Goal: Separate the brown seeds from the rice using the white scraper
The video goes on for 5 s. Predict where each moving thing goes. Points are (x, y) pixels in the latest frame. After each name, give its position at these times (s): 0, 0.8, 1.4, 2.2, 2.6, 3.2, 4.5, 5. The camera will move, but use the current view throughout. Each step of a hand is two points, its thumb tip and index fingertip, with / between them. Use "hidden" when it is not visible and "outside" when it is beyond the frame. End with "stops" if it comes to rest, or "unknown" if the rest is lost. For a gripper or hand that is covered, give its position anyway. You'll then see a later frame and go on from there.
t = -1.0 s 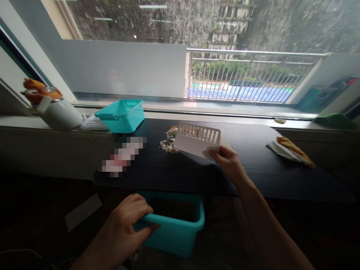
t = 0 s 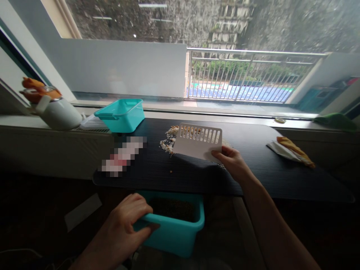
white slotted scraper: (198, 143) (186, 154) (177, 171) (213, 147) (202, 137) (191, 145) (194, 151) (169, 172)
teal plastic tub with brown seeds: (169, 222) (169, 221) (157, 218) (169, 219) (172, 220) (173, 219) (170, 218) (147, 228)
pile of rice and brown seeds: (170, 140) (198, 140) (198, 140) (198, 140) (192, 138) (198, 136) (189, 132) (195, 148)
left hand: (147, 222)/(150, 224) (148, 222)/(151, 221) (143, 220)/(140, 218) (150, 219)/(150, 223) (153, 218)/(154, 222) (153, 219)/(155, 221) (149, 228)/(156, 222) (122, 243)/(122, 250)
right hand: (211, 152)/(209, 147) (204, 162)/(200, 159) (199, 185)/(190, 181) (228, 161)/(221, 154) (216, 149)/(210, 143) (208, 155)/(200, 151) (210, 165)/(207, 160) (190, 180)/(186, 178)

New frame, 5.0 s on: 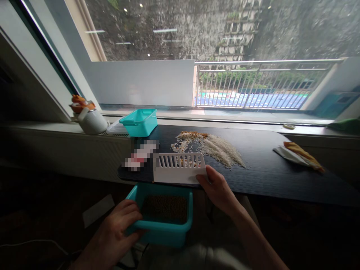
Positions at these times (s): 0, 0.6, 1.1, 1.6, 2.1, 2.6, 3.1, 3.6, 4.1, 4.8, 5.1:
white slotted scraper: (179, 168) (224, 156) (223, 159) (213, 167) (218, 158) (211, 161) (210, 166) (217, 156) (209, 160) (220, 156) (217, 155)
teal plastic tub with brown seeds: (160, 214) (184, 211) (186, 210) (185, 209) (186, 209) stops
pile of rice and brown seeds: (201, 145) (194, 143) (193, 145) (201, 140) (191, 144) (197, 138) (201, 139) (191, 144) (196, 136) (192, 144) (191, 144)
left hand: (141, 223)/(142, 229) (165, 219)/(167, 224) (170, 217)/(171, 222) (168, 217)/(171, 221) (167, 218)/(171, 222) (171, 216)/(174, 217) (163, 220)/(168, 213) stops
right hand: (198, 175)/(194, 174) (239, 167)/(240, 162) (239, 169)/(240, 163) (231, 174)/(230, 168) (233, 168)/(233, 164) (226, 170)/(226, 166) (229, 174)/(227, 169) (233, 164)/(232, 160) (226, 169)/(224, 165) (233, 166)/(234, 162) unknown

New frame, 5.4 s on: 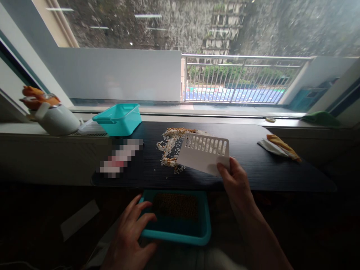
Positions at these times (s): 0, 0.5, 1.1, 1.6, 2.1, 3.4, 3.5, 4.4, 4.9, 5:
white slotted scraper: (204, 153) (202, 152) (207, 154) (209, 154) (204, 154) (200, 163) (202, 167) (194, 168) (215, 156) (217, 154)
pile of rice and brown seeds: (174, 145) (173, 145) (175, 145) (176, 146) (174, 145) (184, 138) (186, 141) (186, 141) (179, 145) (179, 145)
right hand: (219, 162)/(218, 158) (217, 159)/(216, 155) (222, 162)/(221, 158) (223, 162)/(223, 158) (220, 162)/(218, 157) (217, 170)/(215, 165) (222, 172)/(219, 167) (215, 177)/(213, 172) (225, 171)/(227, 168) (227, 167)/(229, 164)

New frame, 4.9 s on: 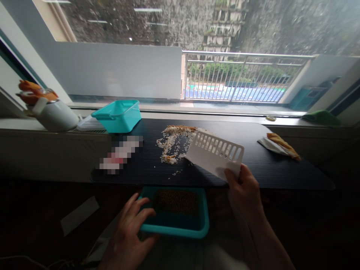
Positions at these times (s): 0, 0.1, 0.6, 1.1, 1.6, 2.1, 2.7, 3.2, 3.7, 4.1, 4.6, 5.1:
white slotted scraper: (215, 154) (217, 151) (200, 151) (197, 150) (197, 148) (194, 149) (202, 160) (201, 166) (198, 157) (186, 159) (183, 156) (212, 151)
teal plastic tub with brown seeds: (174, 211) (174, 211) (174, 211) (174, 211) (174, 211) (165, 213) (167, 212) stops
pile of rice and brown seeds: (179, 143) (179, 142) (171, 143) (168, 142) (168, 142) (166, 142) (179, 135) (182, 137) (178, 135) (184, 133) (184, 132) (177, 141)
left hand: (149, 225)/(154, 216) (148, 226)/(154, 216) (149, 225)/(154, 215) (150, 225)/(154, 215) (150, 224)/(155, 221) (141, 224)/(143, 215) (145, 223)/(142, 195) (145, 222)/(142, 194) (144, 222)/(141, 194) (145, 221)/(138, 193) (146, 220)/(139, 192) (146, 221)/(142, 192)
right hand: (225, 169)/(227, 165) (226, 165)/(228, 162) (212, 161)/(212, 158) (211, 159)/(211, 156) (211, 156)/(209, 153) (209, 157)/(208, 153) (219, 170)/(218, 164) (217, 178)/(217, 173) (210, 168)/(211, 164) (202, 171)/(202, 166) (197, 168)/(196, 163) (221, 163)/(223, 159)

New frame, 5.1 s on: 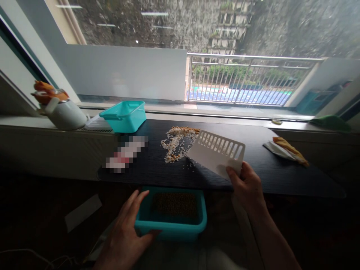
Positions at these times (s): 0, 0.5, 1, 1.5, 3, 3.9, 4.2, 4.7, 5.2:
white slotted scraper: (217, 153) (207, 149) (205, 151) (205, 151) (184, 155) (208, 150) (202, 150) (196, 145) (200, 149)
pile of rice and brown seeds: (181, 142) (176, 142) (175, 142) (175, 143) (192, 134) (177, 142) (174, 141) stops
right hand: (225, 166)/(227, 162) (219, 160)/(219, 156) (218, 160)/(218, 156) (218, 160)/(217, 156) (199, 164)/(198, 160) (220, 159)/(220, 157) (214, 157)/(213, 154) (209, 152)/(208, 148) (215, 157)/(213, 153)

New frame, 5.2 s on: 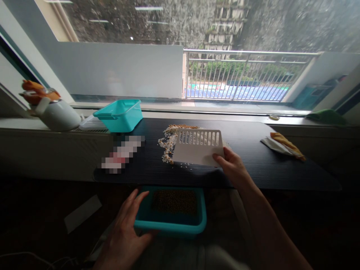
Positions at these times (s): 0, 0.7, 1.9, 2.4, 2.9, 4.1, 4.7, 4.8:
white slotted scraper: (199, 147) (196, 148) (197, 144) (196, 146) (197, 151) (193, 143) (191, 141) (193, 143)
right hand: (213, 154)/(212, 150) (211, 155)/(209, 150) (211, 151)/(210, 147) (210, 153)/(208, 149) (213, 158)/(210, 153) (208, 150)/(207, 146) (204, 147)/(203, 143) (207, 148)/(205, 143)

